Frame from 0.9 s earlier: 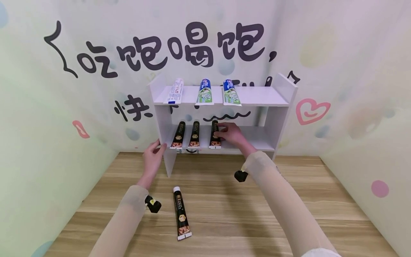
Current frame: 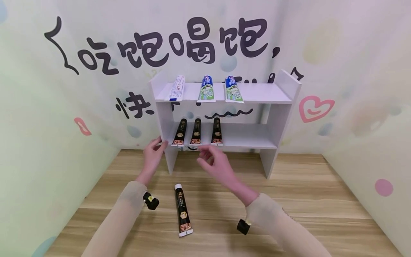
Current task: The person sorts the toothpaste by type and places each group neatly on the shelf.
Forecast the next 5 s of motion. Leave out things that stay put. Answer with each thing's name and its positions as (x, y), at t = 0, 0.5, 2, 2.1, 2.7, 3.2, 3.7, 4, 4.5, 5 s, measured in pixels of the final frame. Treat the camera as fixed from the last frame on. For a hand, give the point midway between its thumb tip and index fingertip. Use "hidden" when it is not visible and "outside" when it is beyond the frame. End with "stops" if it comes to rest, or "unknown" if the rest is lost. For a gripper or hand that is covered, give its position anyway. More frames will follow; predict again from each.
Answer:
black toothpaste tube with white cap: (182, 211) (182, 211) (204, 215) (206, 214) (212, 209) (215, 206) (220, 207) (223, 206) (229, 194) (237, 175)
right hand: (197, 155) (182, 181) (195, 203) (198, 202) (203, 196) (208, 196) (214, 200) (218, 197) (225, 187) (234, 168)

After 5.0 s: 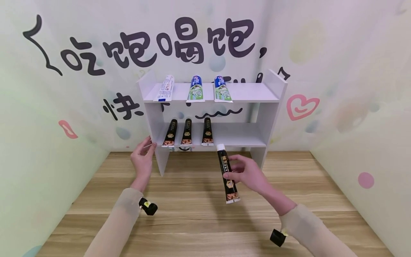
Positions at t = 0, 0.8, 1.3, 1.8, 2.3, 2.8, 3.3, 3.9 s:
black toothpaste tube with white cap: (227, 174) (235, 138) (235, 131) (236, 133) (233, 132) (228, 133) stops
right hand: (225, 167) (232, 130) (232, 122) (233, 126) (231, 129) (227, 132) stops

